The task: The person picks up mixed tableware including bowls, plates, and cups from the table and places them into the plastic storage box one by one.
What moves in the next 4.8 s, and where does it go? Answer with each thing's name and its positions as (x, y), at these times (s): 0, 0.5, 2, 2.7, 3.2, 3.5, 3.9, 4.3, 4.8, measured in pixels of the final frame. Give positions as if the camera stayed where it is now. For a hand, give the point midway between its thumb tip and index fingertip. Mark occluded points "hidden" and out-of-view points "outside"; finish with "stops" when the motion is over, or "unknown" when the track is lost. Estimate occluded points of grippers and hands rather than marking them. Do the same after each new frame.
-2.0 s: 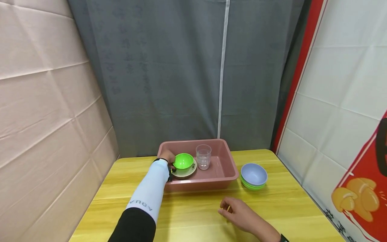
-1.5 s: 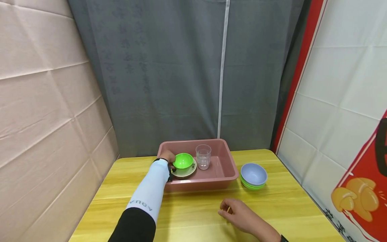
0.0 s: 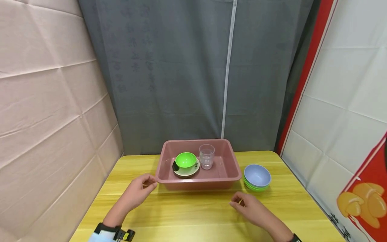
light blue plastic bowl: (257, 176) (257, 176) (256, 176) (256, 176) (260, 173) (259, 172) (251, 173) (238, 175) (221, 181)
left hand: (156, 184) (161, 205) (162, 209) (162, 209) (162, 208) (162, 206) (163, 203) (167, 200) (178, 193)
right hand: (230, 206) (234, 205) (270, 175) (271, 175) (273, 172) (272, 171) (263, 171) (250, 173) (231, 178)

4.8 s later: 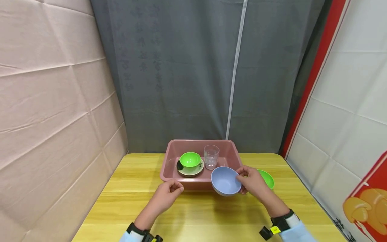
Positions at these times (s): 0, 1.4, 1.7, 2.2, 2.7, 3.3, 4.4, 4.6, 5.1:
light blue plastic bowl: (226, 181) (205, 192) (200, 187) (191, 163) (192, 150) (189, 152) (191, 157) (191, 157) hidden
left hand: (183, 191) (194, 191) (188, 185) (180, 160) (181, 150) (177, 150) (179, 159) (179, 160) unknown
right hand: (236, 178) (216, 189) (219, 190) (226, 205) (228, 210) (229, 212) stops

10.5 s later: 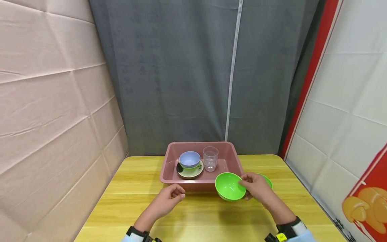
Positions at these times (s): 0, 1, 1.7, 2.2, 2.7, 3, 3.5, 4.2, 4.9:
green plastic bowl: (230, 186) (208, 192) (205, 194) (198, 187) (192, 172) (189, 161) (188, 151) (190, 152) (190, 156)
left hand: (184, 196) (196, 190) (194, 192) (186, 184) (180, 170) (178, 161) (177, 152) (178, 153) (179, 157)
right hand: (239, 184) (216, 189) (215, 190) (220, 194) (225, 204) (227, 207) (229, 210) stops

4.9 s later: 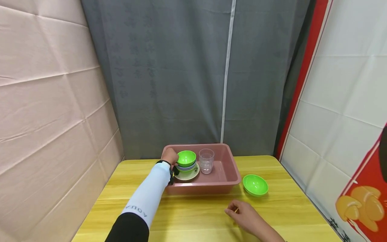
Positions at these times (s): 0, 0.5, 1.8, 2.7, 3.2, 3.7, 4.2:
left hand: (175, 160) (174, 162) (175, 162) (169, 178) (160, 207) (160, 210) (161, 212)
right hand: (226, 213) (227, 214) (229, 215) (233, 211) (236, 210) (258, 190) (267, 185)

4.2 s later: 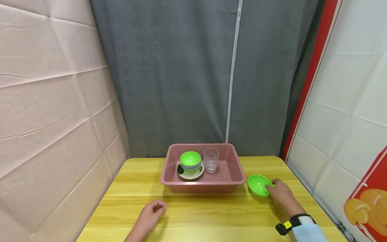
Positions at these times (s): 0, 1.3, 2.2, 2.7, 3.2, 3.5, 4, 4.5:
green plastic bowl: (260, 186) (263, 192) (227, 202) (212, 204) (208, 206) (207, 207) (204, 206) (198, 199)
left hand: (165, 209) (165, 208) (186, 206) (196, 200) (197, 204) (196, 206) (193, 205) (187, 197)
right hand: (272, 186) (275, 192) (236, 199) (221, 202) (216, 203) (215, 204) (214, 201) (223, 206)

